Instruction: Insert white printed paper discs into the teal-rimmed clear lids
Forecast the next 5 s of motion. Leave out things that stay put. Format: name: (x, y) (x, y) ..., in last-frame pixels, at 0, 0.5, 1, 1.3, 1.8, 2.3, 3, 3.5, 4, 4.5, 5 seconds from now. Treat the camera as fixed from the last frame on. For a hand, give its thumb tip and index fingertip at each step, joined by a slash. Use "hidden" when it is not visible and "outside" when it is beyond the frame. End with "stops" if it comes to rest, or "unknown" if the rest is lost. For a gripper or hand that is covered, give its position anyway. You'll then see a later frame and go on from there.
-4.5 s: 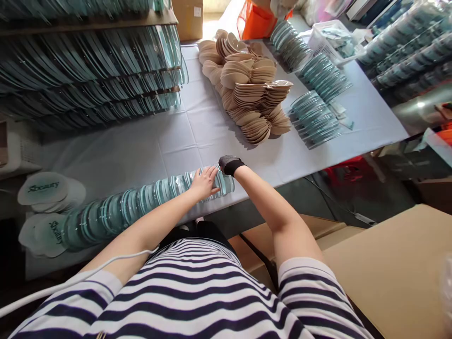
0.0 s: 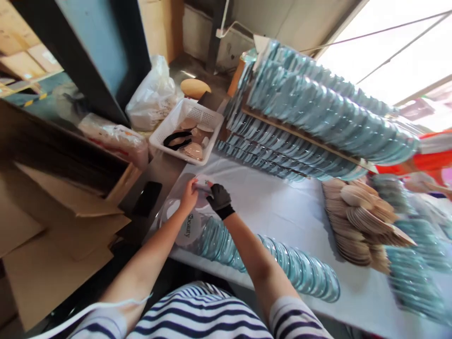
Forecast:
stack of white printed paper discs: (203, 185) (232, 223) (272, 277) (328, 297) (362, 338) (329, 288) (325, 283) (311, 252) (317, 250) (323, 257) (327, 260)
white printed paper disc: hidden hidden hidden hidden hidden hidden hidden (353, 313) (318, 294) hidden hidden

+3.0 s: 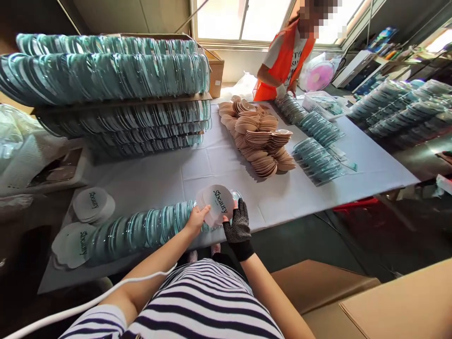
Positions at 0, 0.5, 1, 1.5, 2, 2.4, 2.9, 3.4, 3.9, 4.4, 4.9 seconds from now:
stack of white printed paper discs: (215, 204) (210, 188) (229, 183) (233, 185) (234, 185) (227, 190) (216, 186) (217, 186) (217, 187) (210, 192) (205, 186)
white printed paper disc: hidden (255, 211) (240, 215) hidden hidden hidden hidden hidden hidden hidden hidden
white printed paper disc: hidden hidden hidden hidden hidden (233, 186) (232, 227) (227, 213) hidden hidden hidden
white printed paper disc: hidden hidden hidden hidden hidden hidden hidden hidden hidden (223, 193) (215, 218)
left hand: (212, 204)/(211, 203) (204, 192)/(204, 188) (226, 187)/(225, 183) (227, 187)/(227, 185) (229, 187)/(229, 185) (227, 191)/(227, 189) (211, 188)/(210, 184) (212, 188)/(212, 186) (213, 189)/(212, 186) (210, 192)/(209, 191) (202, 188)/(200, 186)
right hand: (226, 214)/(235, 199) (263, 221)/(261, 223) (245, 225)/(244, 224) (239, 219)/(238, 221) (235, 213)/(234, 217) (237, 195)/(239, 186) (233, 240)/(232, 233) (231, 218)/(231, 220) (228, 212)/(226, 212) (229, 203)/(228, 201) (217, 231)/(217, 227)

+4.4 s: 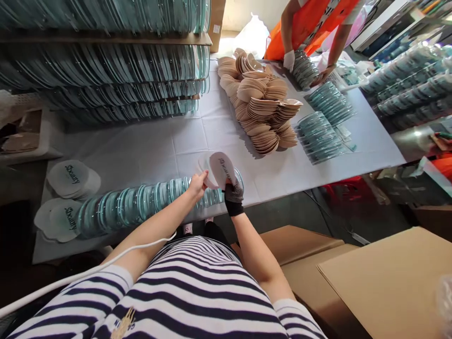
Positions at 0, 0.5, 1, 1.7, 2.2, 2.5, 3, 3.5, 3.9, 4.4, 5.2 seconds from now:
stack of white printed paper discs: (208, 169) (203, 163) (206, 163) (204, 166) (184, 163) (189, 164) (191, 166) (191, 166) (174, 174) (177, 168) (177, 168)
white printed paper disc: (222, 170) (212, 194) hidden hidden hidden hidden hidden hidden hidden hidden hidden
white printed paper disc: hidden hidden hidden hidden (212, 195) (202, 196) hidden hidden hidden hidden hidden
white printed paper disc: hidden hidden hidden hidden hidden hidden hidden hidden (187, 172) (192, 203) hidden
left hand: (208, 169)/(207, 168) (199, 164)/(197, 162) (201, 165)/(199, 163) (199, 167)/(197, 165) (180, 165)/(178, 162) (184, 166)/(183, 163) (186, 166)/(185, 163) (186, 168)/(185, 164) (178, 173)/(177, 169) (172, 169)/(171, 166) (172, 169)/(171, 166)
right hand: (228, 182)/(226, 179) (214, 207)/(215, 203) (215, 198)/(215, 198) (218, 169)/(223, 159) (217, 203)/(218, 202) (202, 211)/(204, 208) (205, 203)/(205, 204) (209, 183)/(210, 180) (196, 180)/(198, 179) (193, 217)/(195, 213) (191, 204)/(191, 205)

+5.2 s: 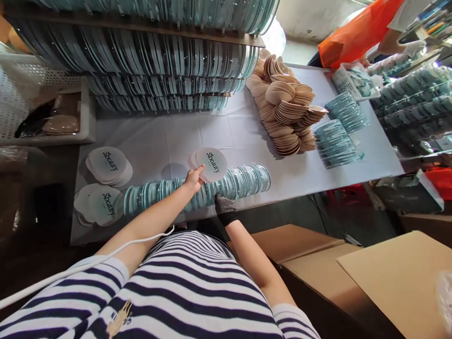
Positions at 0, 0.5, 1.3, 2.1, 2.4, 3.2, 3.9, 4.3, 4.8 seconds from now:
stack of white printed paper discs: (210, 164) (210, 164) (196, 165) (195, 167) (194, 167) (180, 169) (182, 171) (181, 171) (169, 174)
left hand: (205, 164)/(203, 161) (205, 165)/(203, 161) (194, 166)/(191, 163) (194, 168)/(191, 164) (194, 168)/(191, 164) (178, 168)/(177, 165) (179, 170)/(178, 167) (180, 169)/(178, 167) (172, 172)/(172, 171)
right hand: (219, 199)/(217, 200) (228, 178)/(228, 174) (210, 212)/(211, 210) (199, 202)/(198, 200) (212, 181)/(213, 178) (206, 222)/(208, 221) (195, 205)/(195, 205) (193, 195)/(195, 194) (192, 190)/(195, 184)

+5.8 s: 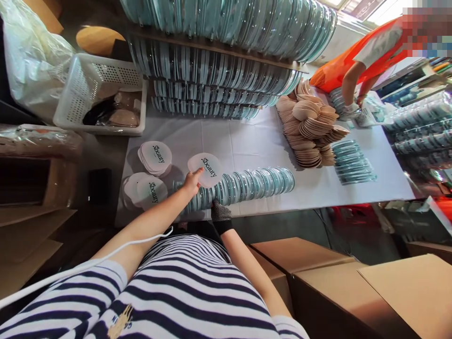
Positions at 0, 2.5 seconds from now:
stack of white printed paper discs: (205, 169) (195, 170)
left hand: (204, 167)/(202, 165) (194, 169)/(192, 165)
right hand: (212, 206)/(210, 205) (208, 189)/(206, 190)

